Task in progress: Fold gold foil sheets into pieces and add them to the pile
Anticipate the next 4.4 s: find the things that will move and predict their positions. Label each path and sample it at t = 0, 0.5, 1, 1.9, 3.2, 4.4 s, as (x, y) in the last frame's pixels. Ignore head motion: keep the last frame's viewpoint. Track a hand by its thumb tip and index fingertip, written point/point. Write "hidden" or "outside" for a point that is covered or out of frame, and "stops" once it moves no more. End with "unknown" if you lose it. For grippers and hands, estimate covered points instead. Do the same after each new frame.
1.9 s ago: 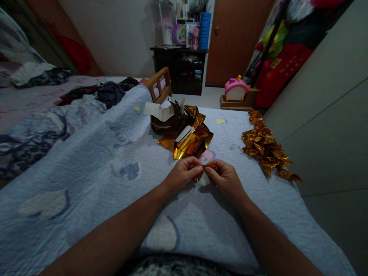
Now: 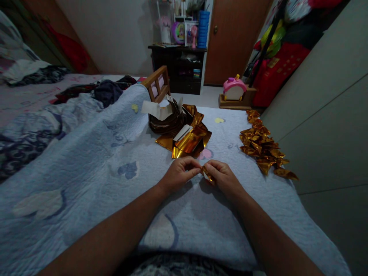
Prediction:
small folded gold foil piece: (206, 174) (205, 168) (207, 164) (201, 160) (204, 161) (203, 168)
left hand: (202, 170)/(201, 171) (201, 168)/(195, 167) (201, 166)/(199, 163) (197, 162)/(196, 161) (199, 163)/(202, 159) (199, 167)/(202, 163)
right hand: (204, 164)/(204, 174) (199, 175)/(201, 164) (202, 168)/(206, 157) (206, 165)/(205, 166) (209, 164)/(211, 163) (208, 168)/(208, 169)

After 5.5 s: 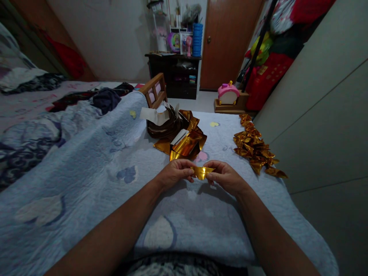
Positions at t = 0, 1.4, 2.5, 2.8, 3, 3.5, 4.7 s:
right hand: (207, 176)/(204, 170) (205, 175)/(206, 174) (205, 174)/(204, 172) (205, 174)/(205, 172) (205, 174)/(205, 172) (207, 174)/(207, 172) (207, 162)/(207, 162)

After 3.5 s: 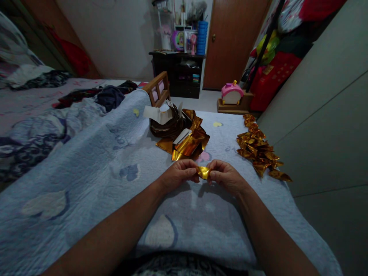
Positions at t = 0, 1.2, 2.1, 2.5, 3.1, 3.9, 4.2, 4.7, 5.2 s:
small folded gold foil piece: (204, 172) (205, 166) (223, 155) (258, 155) hidden hidden hidden hidden hidden
left hand: (197, 171)/(198, 171) (199, 173)/(202, 175) (196, 172)/(201, 156) (196, 174)/(203, 162) (196, 173)/(201, 170) (187, 157)/(191, 146) (190, 156)/(194, 148) (191, 157)/(193, 150) (189, 152)/(192, 155)
right hand: (209, 175)/(210, 172) (210, 163)/(209, 162) (230, 152)/(231, 154) (267, 153)/(268, 152) (260, 153)/(259, 150) (212, 165)/(208, 165) stops

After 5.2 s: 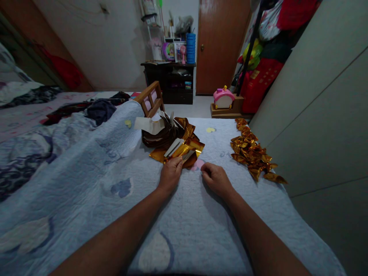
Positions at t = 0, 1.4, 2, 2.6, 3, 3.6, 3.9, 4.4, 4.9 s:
gold foil sheet with white back: (183, 154) (178, 149) (201, 169) (205, 184) (207, 179) (202, 175) (195, 181) (196, 186) (198, 186)
left hand: (183, 161)/(187, 163) (176, 156)/(178, 157) (192, 179)/(194, 180) (192, 182)/(199, 185) (193, 183)/(198, 185) (193, 167)/(199, 164) (195, 169)/(194, 165) (199, 174)/(193, 164) (195, 179)/(192, 160)
right hand: (206, 174)/(202, 175) (206, 174)/(202, 175) (206, 179)/(206, 155) (210, 172)/(208, 167) (214, 166)/(214, 167) (212, 184)/(202, 183) (202, 200)/(192, 201) (204, 179)/(203, 175) (207, 176)/(210, 164)

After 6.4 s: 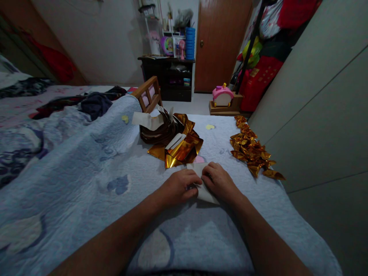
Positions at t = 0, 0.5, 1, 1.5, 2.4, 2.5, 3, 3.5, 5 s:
gold foil sheet with white back: (204, 190) (199, 187) (198, 183) (196, 178) stops
left hand: (194, 190)/(202, 189) (192, 189)/(194, 192) (191, 182)/(192, 185) (188, 176)/(188, 177) (186, 175)/(185, 178) stops
right hand: (204, 176)/(203, 177) (200, 179)/(200, 182) (205, 176)/(204, 179) (203, 173)/(205, 165) (204, 175)/(202, 174) stops

